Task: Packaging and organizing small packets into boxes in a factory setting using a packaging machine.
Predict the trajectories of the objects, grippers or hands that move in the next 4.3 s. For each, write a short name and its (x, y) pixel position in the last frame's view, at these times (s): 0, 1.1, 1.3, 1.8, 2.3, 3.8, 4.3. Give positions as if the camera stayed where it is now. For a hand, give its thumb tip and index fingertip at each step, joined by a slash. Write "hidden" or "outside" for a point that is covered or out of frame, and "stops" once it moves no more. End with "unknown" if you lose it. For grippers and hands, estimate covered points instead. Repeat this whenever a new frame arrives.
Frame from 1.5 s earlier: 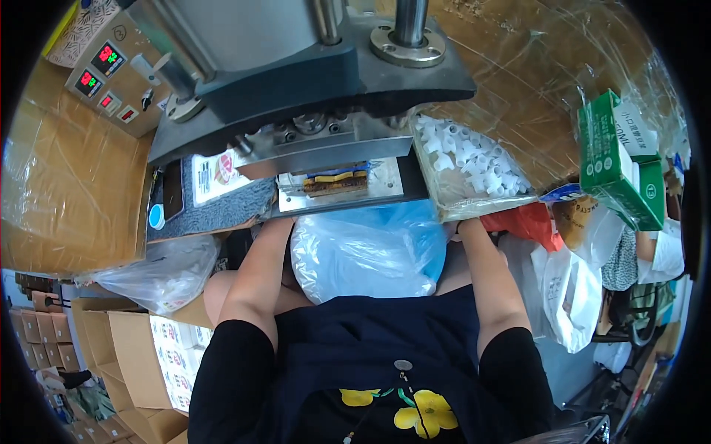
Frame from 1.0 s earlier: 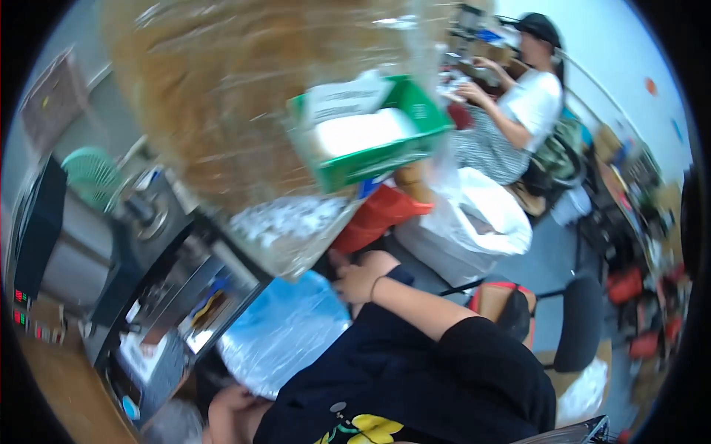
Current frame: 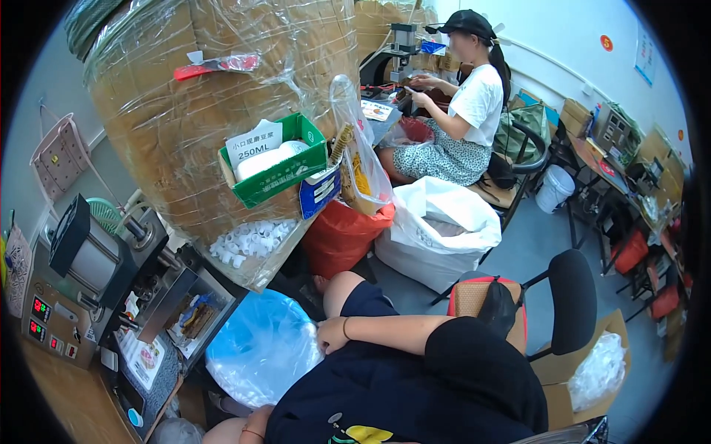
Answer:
stack of white printed pouches: hidden hidden hidden outside outside outside (269, 425)
left hand: (277, 420)/(274, 412) (283, 394)/(280, 392) (277, 403)/(274, 397) outside outside (215, 439)/(234, 428) (250, 410)/(268, 404)
right hand: (328, 356)/(325, 350) (312, 376)/(312, 374) (311, 374)/(306, 374) (306, 362)/(304, 359) (298, 382)/(302, 374) (242, 412)/(231, 406) (253, 396)/(244, 399)

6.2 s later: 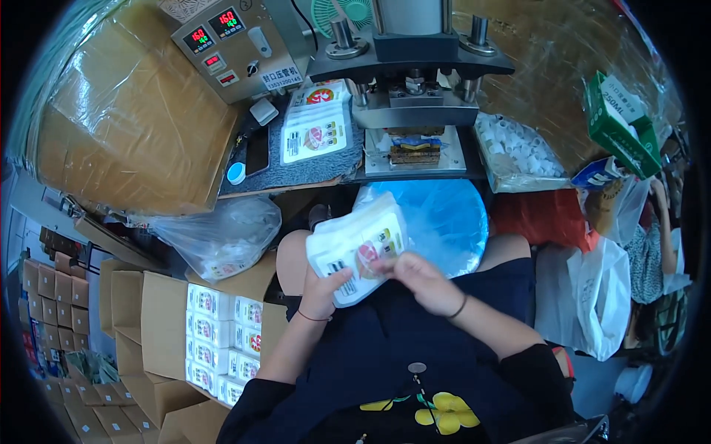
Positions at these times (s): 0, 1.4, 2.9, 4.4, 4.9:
stack of white printed pouches: (358, 249) (322, 120) (309, 114) stops
stack of white printed pouches: hidden hidden (236, 399) (247, 359) (311, 287)
left hand: (347, 270)/(342, 241) (307, 125)/(285, 116) (235, 373)/(225, 373) (244, 362)/(238, 354) (294, 265)/(309, 247)
right hand: (405, 256)/(396, 269) (429, 243)/(435, 255) (406, 262)/(417, 266) (402, 275)/(414, 275) (365, 265)/(351, 253)

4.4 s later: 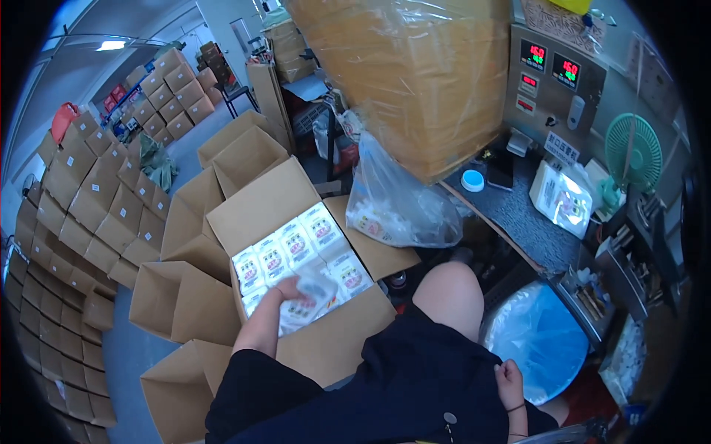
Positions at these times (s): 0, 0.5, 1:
stack of white printed pouches: (308, 297) (474, 329) (502, 394)
left hand: (306, 299)/(307, 288) (486, 305)/(496, 299) (512, 376)/(520, 376)
right hand: (495, 367)/(502, 375) (519, 350)/(512, 331) (597, 422)/(602, 391)

